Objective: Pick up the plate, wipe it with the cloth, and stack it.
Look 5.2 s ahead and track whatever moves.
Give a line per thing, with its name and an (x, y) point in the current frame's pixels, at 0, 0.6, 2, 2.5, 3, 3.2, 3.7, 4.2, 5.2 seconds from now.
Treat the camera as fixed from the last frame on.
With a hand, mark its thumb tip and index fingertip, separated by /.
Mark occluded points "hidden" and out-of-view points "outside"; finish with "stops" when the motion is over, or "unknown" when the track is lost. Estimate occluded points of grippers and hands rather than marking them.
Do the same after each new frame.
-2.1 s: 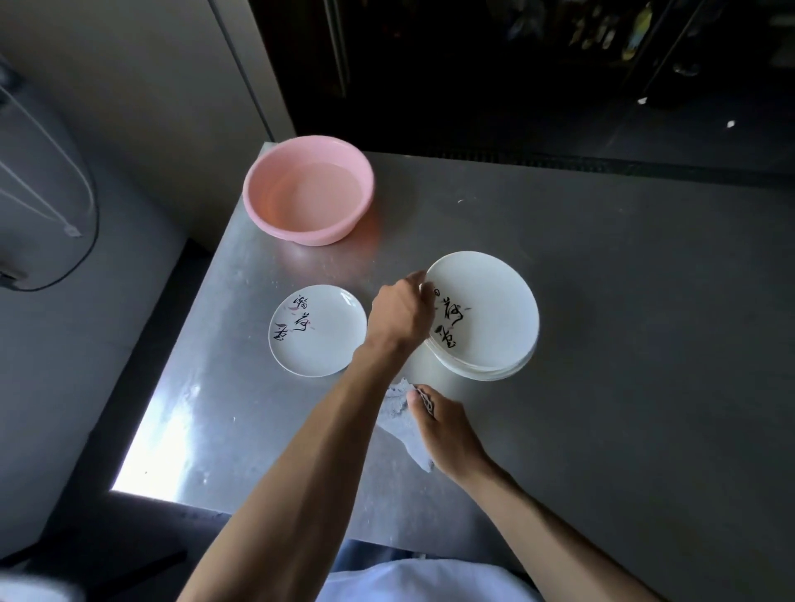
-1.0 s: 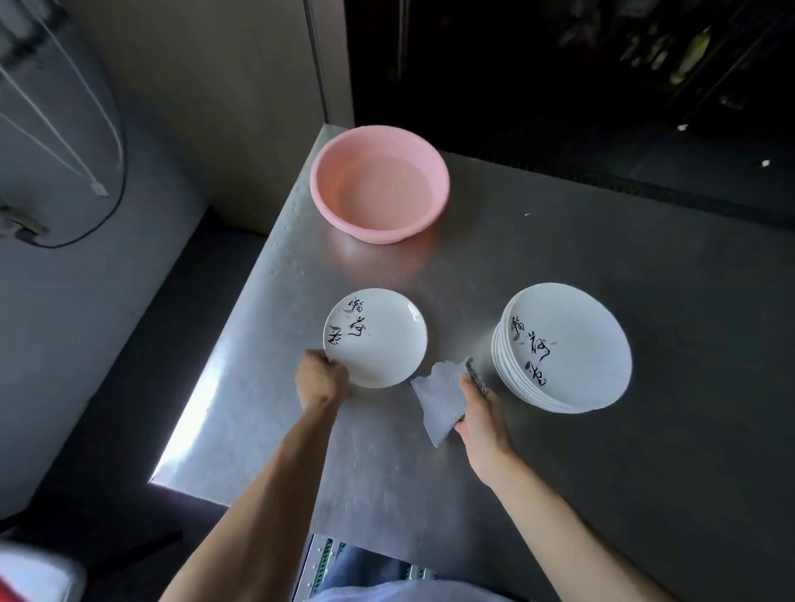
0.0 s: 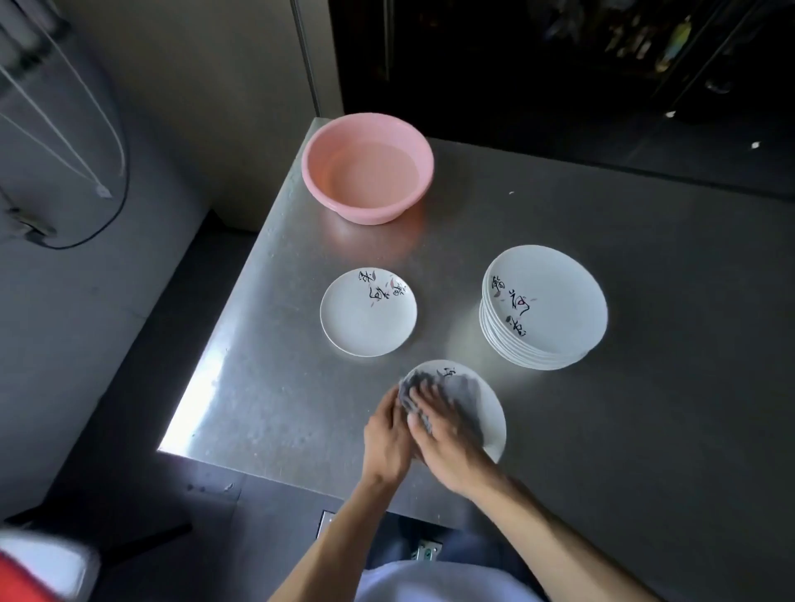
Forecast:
white plate with black calligraphy: (452, 415) (453, 431) (431, 411) (447, 429) (455, 443) (452, 445) (451, 439) (458, 437) (432, 414)
grey cloth: (441, 397) (449, 412) (412, 403) (416, 399) (421, 407) (465, 399) (431, 392) (414, 404) (457, 401)
left hand: (402, 397)/(418, 392) (403, 413)/(421, 403) (404, 425)/(398, 430) (428, 452)/(428, 413) (417, 441)/(409, 432) (420, 444)/(431, 405) (414, 422)/(402, 428) (424, 448)/(437, 427) (405, 420)/(419, 406)
right hand: (412, 413)/(412, 384) (422, 423)/(426, 396) (408, 414)/(394, 397) (415, 409)/(407, 386) (420, 410)/(410, 394) (442, 396)/(448, 385) (415, 395)/(406, 390) (417, 409)/(413, 391) (438, 411)/(443, 396)

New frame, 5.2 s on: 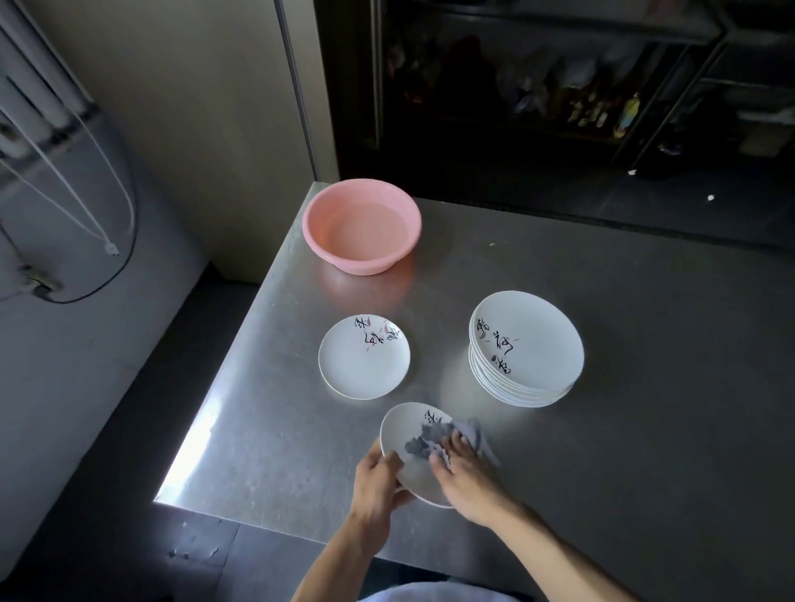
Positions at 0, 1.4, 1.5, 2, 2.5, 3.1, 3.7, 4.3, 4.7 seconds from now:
grey cloth: (452, 442) (463, 413) (439, 433) (442, 428) (458, 424) (438, 417) (452, 416) (410, 428) (415, 417)
left hand: (402, 461)/(416, 446) (394, 449)/(397, 463) (392, 449)/(403, 457) (390, 442)/(404, 451) (410, 450)/(414, 441) (415, 466)/(423, 457) (416, 450)/(426, 439) (417, 460)/(428, 451) (421, 471)/(425, 455)
right hand: (434, 451)/(439, 438) (455, 417)/(453, 406) (412, 455)/(413, 425) (417, 440)/(425, 408) (442, 419)/(434, 399) (420, 439)/(409, 416) (443, 416)/(440, 392) (411, 449)/(403, 420) (409, 439)/(398, 415)

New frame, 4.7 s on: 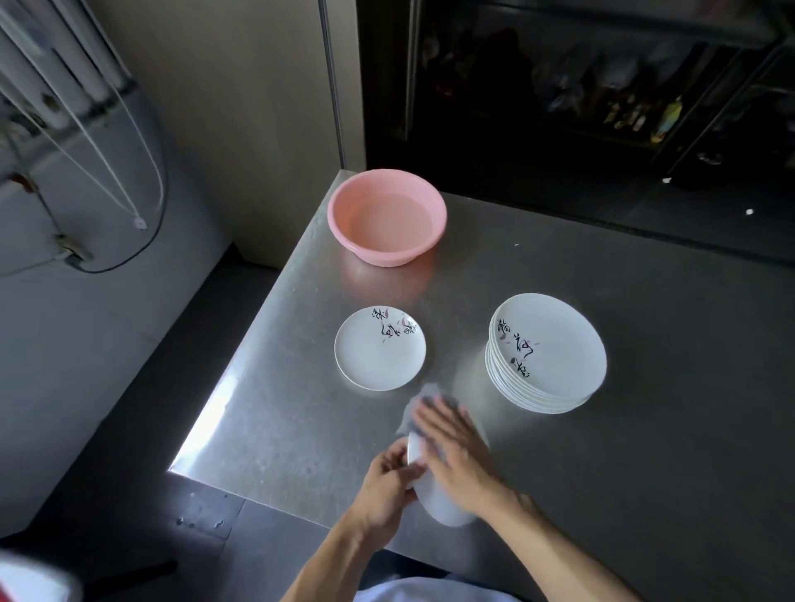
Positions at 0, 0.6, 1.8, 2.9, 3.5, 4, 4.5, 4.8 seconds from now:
white plate with black calligraphy: (448, 462) (447, 474) (447, 461) (452, 452) (435, 436) (432, 414) (405, 338) (508, 317)
grey cloth: (429, 412) (445, 417) (470, 419) (512, 425) (419, 444) (420, 416) (487, 455) (484, 458)
left hand: (430, 467)/(435, 451) (430, 458)/(440, 448) (427, 460)/(433, 433) (405, 436)/(422, 438) (384, 422)/(408, 427) (378, 403)/(404, 404) (345, 338)/(364, 321) (454, 295)/(475, 287)
right hand: (422, 433)/(411, 409) (432, 426)/(424, 400) (454, 408)/(445, 399) (502, 415)/(492, 412) (408, 469)/(398, 441) (410, 445)/(398, 423) (497, 429)/(483, 432) (493, 435)/(481, 446)

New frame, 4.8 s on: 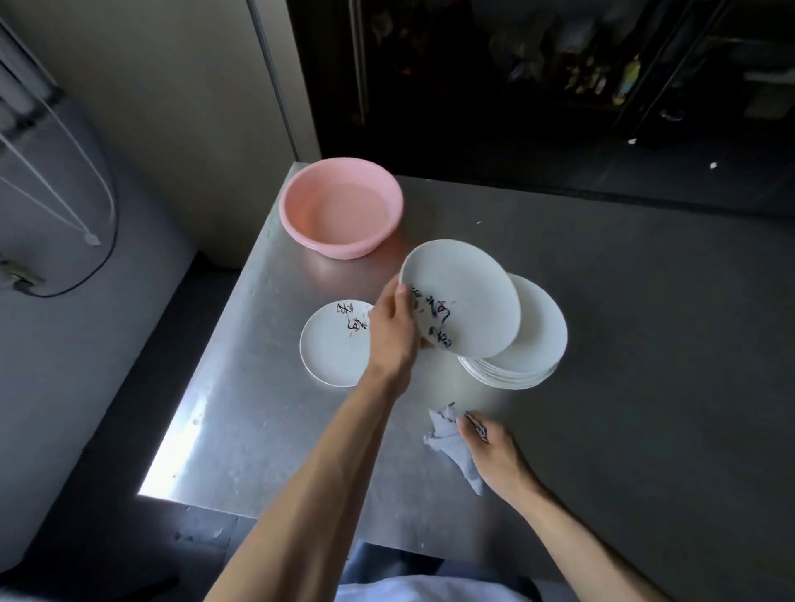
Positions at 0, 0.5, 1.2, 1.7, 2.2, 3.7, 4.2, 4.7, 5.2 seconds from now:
white plate with black calligraphy: (460, 299) (505, 308) (506, 319) stops
white plate with black calligraphy: (343, 343) (343, 343) (343, 343) (348, 346) (365, 374) (425, 437) (420, 446) (411, 442) (421, 458)
grey cloth: (452, 442) (459, 438) (424, 414) (391, 387) (418, 380) (446, 409) (450, 417) (419, 412) (389, 425)
left hand: (401, 283)/(422, 273) (459, 282)/(468, 293) (419, 303)/(418, 311) (306, 371)/(313, 374) (323, 385)/(329, 373) (391, 450)/(385, 433) (389, 479)/(390, 423) (381, 449)/(370, 460) (388, 459)/(397, 434)
right hand: (459, 419)/(448, 430) (466, 414)/(457, 435) (435, 379)/(417, 390) (412, 355)/(392, 359) (428, 366)/(431, 352) (422, 401)/(438, 393) (418, 418)/(434, 398) (400, 414)/(410, 397) (377, 437)/(382, 409)

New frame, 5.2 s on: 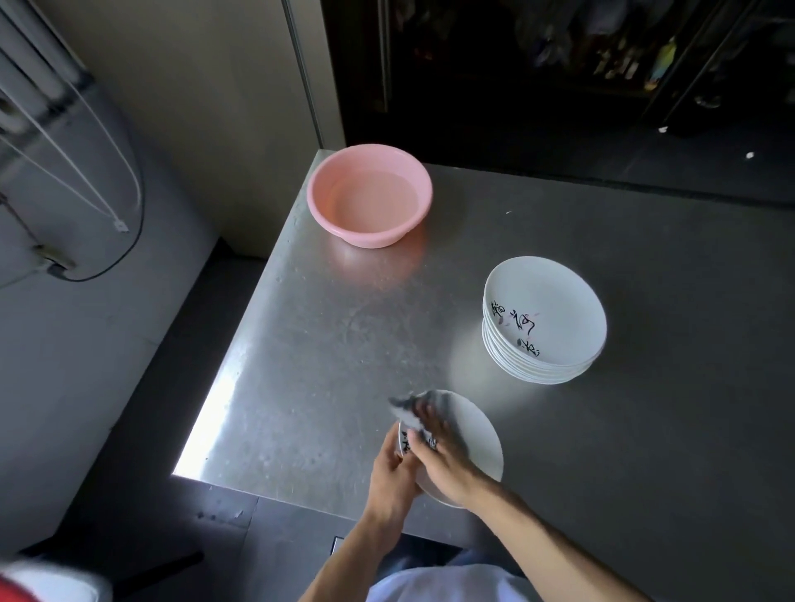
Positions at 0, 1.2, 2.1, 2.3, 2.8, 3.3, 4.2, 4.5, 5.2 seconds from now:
white plate with black calligraphy: (451, 449) (462, 462) (442, 448) (426, 432) (441, 449) (434, 447) (425, 406) (450, 405) (438, 427)
grey cloth: (420, 416) (441, 415) (404, 417) (452, 402) (446, 410) (425, 408) (439, 424) (492, 388) (513, 406)
left hand: (420, 450)/(429, 425) (423, 467)/(435, 445) (415, 463)/(424, 442) (411, 462)/(404, 442) (428, 465)/(416, 427) (400, 448)/(398, 457) (409, 439)/(405, 385) (444, 457)/(460, 403) (395, 426)/(404, 435)
right hand: (408, 427)/(412, 399) (429, 421)/(423, 401) (404, 428)/(400, 407) (430, 405)/(444, 390) (414, 418)/(431, 392) (403, 411)/(406, 387) (435, 408)/(411, 415) (472, 384)/(457, 388) (518, 394)/(508, 404)

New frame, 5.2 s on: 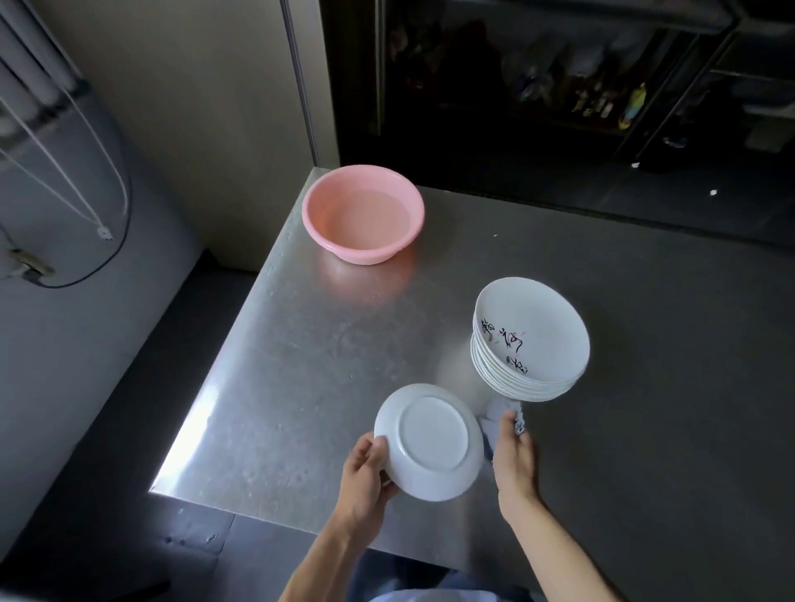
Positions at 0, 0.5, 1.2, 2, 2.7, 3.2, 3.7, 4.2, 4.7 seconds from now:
white plate with black calligraphy: (429, 442) (433, 452) (438, 444) (441, 450) (433, 460) (423, 441) (427, 471) (423, 467) (433, 473)
grey cloth: (502, 422) (431, 463) (462, 429) (418, 425) (457, 410) (460, 408) (418, 424) (419, 417) (406, 443)
left hand: (384, 441)/(393, 451) (393, 448)/(404, 455) (406, 430)/(416, 419) (426, 445)/(429, 438) (404, 446)/(410, 429) (397, 456)/(403, 429) (410, 472)/(420, 455) (403, 448)/(408, 426) (413, 473)/(427, 461)
right hand: (506, 411)/(497, 420) (427, 494)/(424, 453) (457, 446)/(463, 417) (410, 456)/(397, 420) (438, 412)/(442, 384) (446, 409)/(445, 389) (405, 452)/(399, 415) (414, 429)/(406, 398) (398, 471)/(382, 441)

